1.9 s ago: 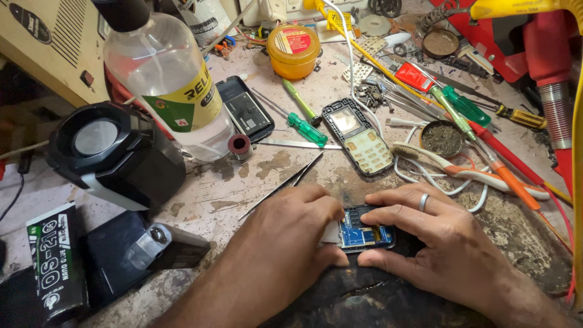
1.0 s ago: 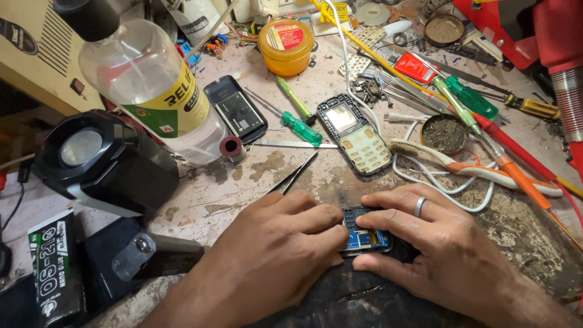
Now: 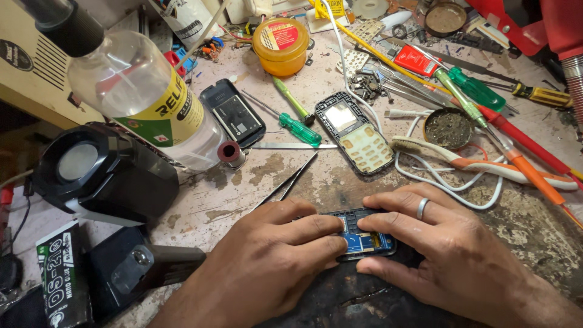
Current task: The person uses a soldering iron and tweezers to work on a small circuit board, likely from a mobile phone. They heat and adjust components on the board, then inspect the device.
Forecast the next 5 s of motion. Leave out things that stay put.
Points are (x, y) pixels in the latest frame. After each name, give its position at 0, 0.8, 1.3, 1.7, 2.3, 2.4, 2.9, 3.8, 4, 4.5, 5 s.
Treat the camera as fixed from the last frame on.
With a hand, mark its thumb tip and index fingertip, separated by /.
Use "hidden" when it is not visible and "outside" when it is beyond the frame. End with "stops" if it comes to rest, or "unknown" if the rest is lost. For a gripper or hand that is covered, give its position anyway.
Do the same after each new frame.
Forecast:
left hand: (331, 269)/(344, 245) (318, 266)/(341, 245) (328, 268)/(338, 249) (326, 270)/(337, 249) (324, 276)/(337, 254) stops

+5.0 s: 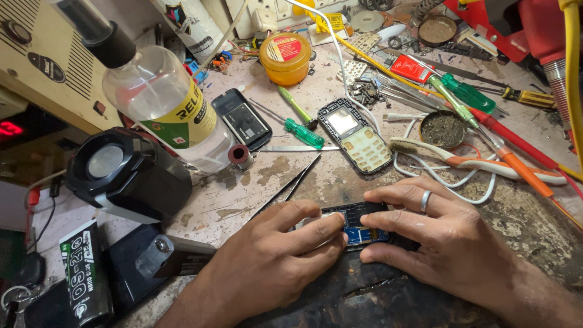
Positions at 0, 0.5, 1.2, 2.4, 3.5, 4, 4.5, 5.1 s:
left hand: (326, 265)/(338, 245) (326, 267)/(339, 244) (326, 265)/(338, 245) (321, 261)/(346, 239) (329, 258)/(348, 238) (330, 260)/(344, 241) (334, 261)/(344, 243) (333, 264)/(346, 245)
right hand: (368, 260)/(367, 222) (367, 261)/(367, 222) (368, 261)/(368, 222) (368, 261)/(367, 221) (368, 260)/(369, 219) (438, 158)/(436, 116) (464, 28)/outside outside

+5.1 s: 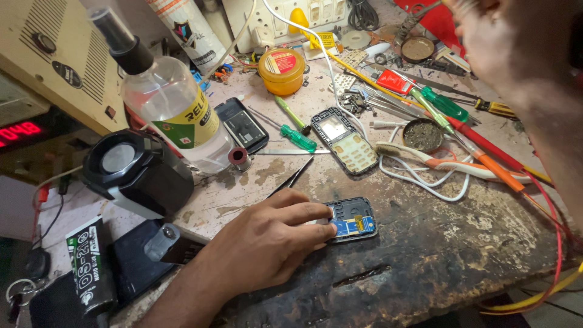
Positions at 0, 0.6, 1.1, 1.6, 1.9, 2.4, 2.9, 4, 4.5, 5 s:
yellow soldering iron: (455, 3) (408, 164) (378, 179) (378, 179) (377, 179) (452, 150) (458, 125) (405, 138) (397, 143) (397, 144)
left hand: (321, 251)/(332, 234) (319, 249)/(330, 230) (318, 246)/(331, 230) (320, 247)/(333, 229) (317, 247)/(333, 228) (322, 245)/(332, 228) (321, 249)/(332, 229) (317, 249)/(329, 232) (315, 255)/(329, 235) (309, 256)/(330, 234)
right hand: (458, 5)/(464, 21) (395, 212)/(398, 176) (364, 249)/(366, 197) (365, 247)/(364, 196) (364, 248)/(363, 196) (456, 177)/(446, 131) (485, 93)/(463, 108) (415, 113)/(413, 132) (410, 119)/(407, 133) (407, 118)/(405, 135)

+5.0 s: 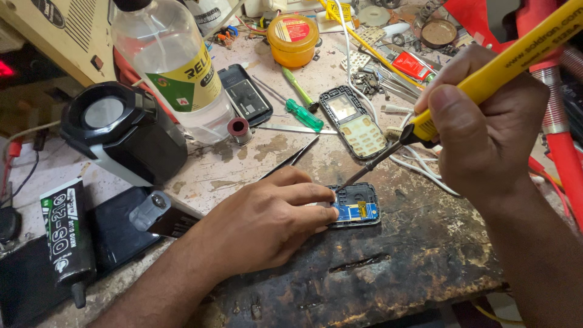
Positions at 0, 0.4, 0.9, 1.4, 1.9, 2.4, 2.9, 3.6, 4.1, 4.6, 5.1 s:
yellow soldering iron: (441, 116) (439, 116) (451, 111) (466, 107) (469, 109) (477, 106) (482, 105) (383, 160) (420, 164) (492, 156) (490, 161)
black metal tweezers: (289, 161) (289, 161) (289, 161) (289, 161) (289, 161) (291, 158) (296, 129) (283, 152) stops
opened phone with blue circuit board: (334, 207) (334, 207) (334, 207) (334, 207) (334, 207) (334, 207) (334, 207) (329, 201) stops
left hand: (310, 237)/(334, 216) (313, 235)/(334, 216) (319, 234)/(334, 217) (321, 231)/(333, 217) (329, 230)/(339, 198) (293, 174)/(282, 155) (290, 149)/(280, 135) (303, 169)/(299, 147) (300, 164)/(298, 148) (288, 157)/(280, 146) (293, 150)/(284, 144)
right hand: (442, 94)/(431, 115) (443, 93)/(431, 117) (459, 89)/(447, 115) (483, 83)/(463, 113) (490, 86)/(466, 110) (499, 77)/(478, 108) (514, 80)/(486, 100) (358, 232)/(369, 156) (376, 206)/(399, 158) (472, 165)/(494, 140) (473, 180)/(495, 150)

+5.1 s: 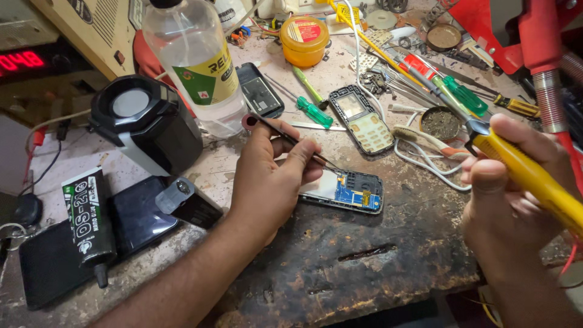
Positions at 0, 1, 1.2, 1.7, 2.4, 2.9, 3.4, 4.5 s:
yellow soldering iron: (501, 153) (513, 161) (511, 161) (507, 162) (506, 163) (519, 173) (518, 177) (492, 106)
left hand: (310, 141)/(300, 135) (307, 140)/(303, 141) (309, 142)/(302, 142) (307, 142)/(300, 143) (305, 143)/(298, 144) stops
right hand: (485, 170)/(505, 143) (507, 187)/(518, 155) (507, 189)/(515, 156) (499, 187)/(513, 156) (497, 187)/(512, 157) (527, 203)/(515, 167) (528, 184)/(503, 171) (504, 90)/(494, 107)

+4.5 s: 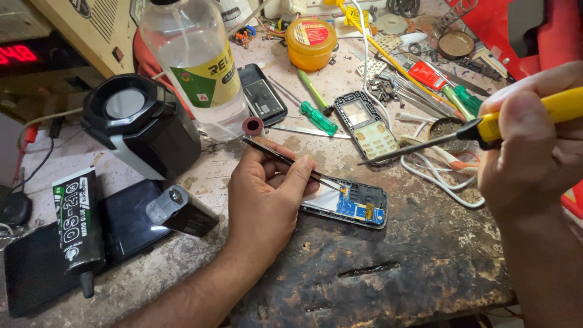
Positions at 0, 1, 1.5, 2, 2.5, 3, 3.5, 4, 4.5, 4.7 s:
yellow soldering iron: (506, 124) (570, 93) (553, 90) (497, 150) (474, 146) stops
right hand: (519, 108)/(507, 125) (559, 79)/(543, 105) (558, 75)/(534, 108) (518, 122)/(502, 147) (482, 127)/(480, 142) (479, 121)/(472, 140) (477, 120)/(473, 143) (476, 120)/(471, 140) (480, 119)/(475, 140) (482, 122)/(475, 142)

